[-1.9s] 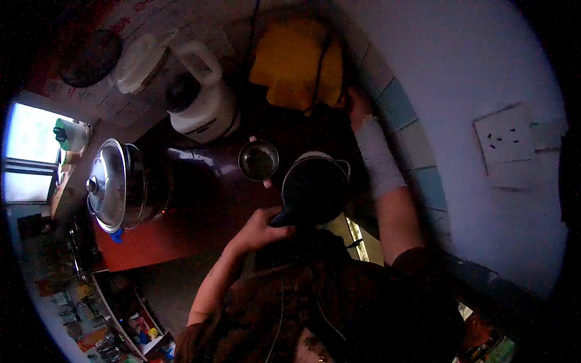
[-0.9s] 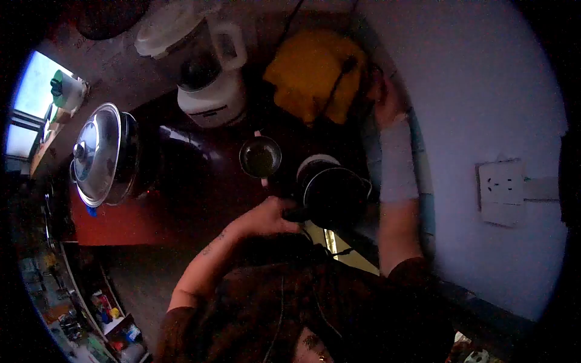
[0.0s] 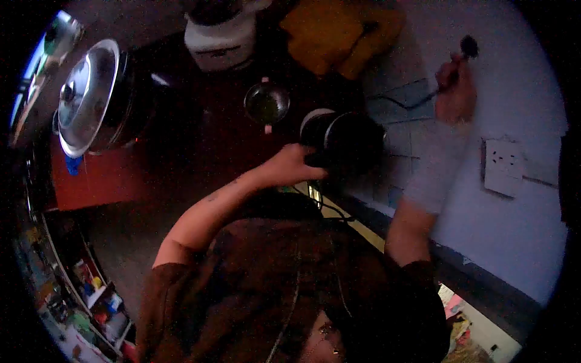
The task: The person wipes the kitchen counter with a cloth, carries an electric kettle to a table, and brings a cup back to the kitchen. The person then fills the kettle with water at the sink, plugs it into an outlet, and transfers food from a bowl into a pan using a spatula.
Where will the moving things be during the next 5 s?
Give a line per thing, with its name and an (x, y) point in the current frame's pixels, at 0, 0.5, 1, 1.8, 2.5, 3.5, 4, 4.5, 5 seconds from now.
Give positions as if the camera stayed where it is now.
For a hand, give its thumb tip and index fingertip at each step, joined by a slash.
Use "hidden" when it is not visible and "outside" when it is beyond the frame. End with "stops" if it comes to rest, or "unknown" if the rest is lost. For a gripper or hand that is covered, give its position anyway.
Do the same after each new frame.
black electric kettle: (352, 143) (355, 126) (354, 122) (346, 122) (338, 131) (338, 131) (338, 131) (338, 131) hidden
black power plug with cord: (469, 46) (468, 121) (482, 151) (487, 153) (487, 150) (492, 151) (492, 151) hidden hidden
left hand: (322, 173)/(315, 162) (342, 161)/(331, 155) (348, 157)/(339, 149) (337, 157)/(325, 150) (493, 154)/(481, 133) (330, 157)/(320, 147) (211, 252)/(214, 237) (141, 297)/(144, 294) (164, 307)/(166, 306)
right hand: (463, 58)/(449, 53) (461, 134)/(450, 123) (476, 151)/(466, 141) (486, 155)/(472, 137) (453, 163)/(447, 151) (337, 183)/(334, 176) (219, 239)/(215, 237) (127, 283)/(130, 281) (82, 267)/(86, 265)

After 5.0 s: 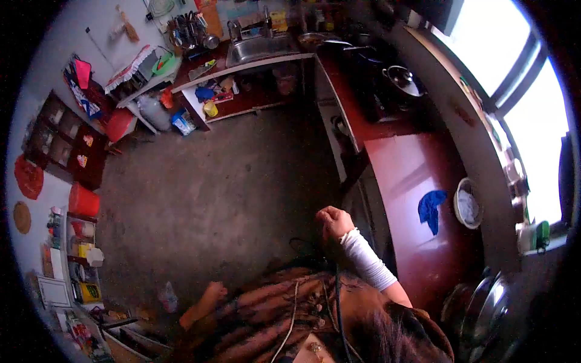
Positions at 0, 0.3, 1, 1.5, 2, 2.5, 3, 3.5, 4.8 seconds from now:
metal spatula: (358, 48) (358, 48) (358, 48) (365, 46) (373, 41) (327, 28) (326, 35) (327, 33) (327, 38)
left hand: (224, 279)/(226, 281) (235, 245)/(237, 249) (282, 77)/(283, 81) (301, 48)/(302, 53) (307, 49)/(309, 53) (307, 41)/(306, 45) (308, 42)/(308, 44) stops
right hand: (324, 211)/(322, 214) (329, 154)/(327, 157) (347, 69)/(348, 69) (358, 55)/(360, 57) (362, 49)/(364, 51) (327, 35)/(330, 33) (325, 46)/(328, 38) (324, 43)/(328, 36) (324, 44)/(329, 44)

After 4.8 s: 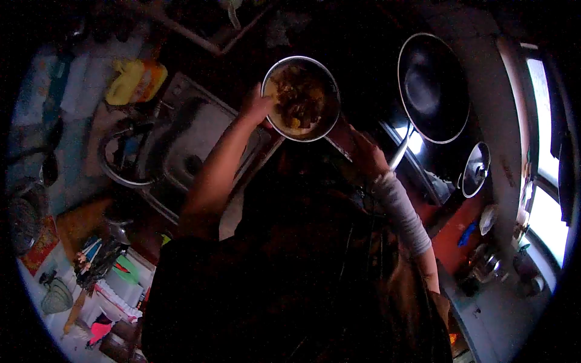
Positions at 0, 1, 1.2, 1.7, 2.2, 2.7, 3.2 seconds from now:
steel bowl of food: (300, 99) (442, 61) (442, 66) (449, 83) (443, 85) (444, 73) (443, 74)
metal spatula: (338, 109) (480, 134) (490, 137) (487, 127) (487, 140) stops
left hand: (272, 95)/(269, 85) (452, 37)/(458, 28) (454, 40)/(460, 32) (454, 63)/(464, 47) (455, 52)/(466, 51) (456, 48)/(465, 42) (460, 46)/(468, 43)
right hand: (352, 149)/(352, 125) (441, 164)/(459, 152) (447, 161)/(466, 153) (449, 144)/(467, 128) (443, 169)/(468, 153) (450, 159)/(470, 151) (455, 156)/(473, 143)

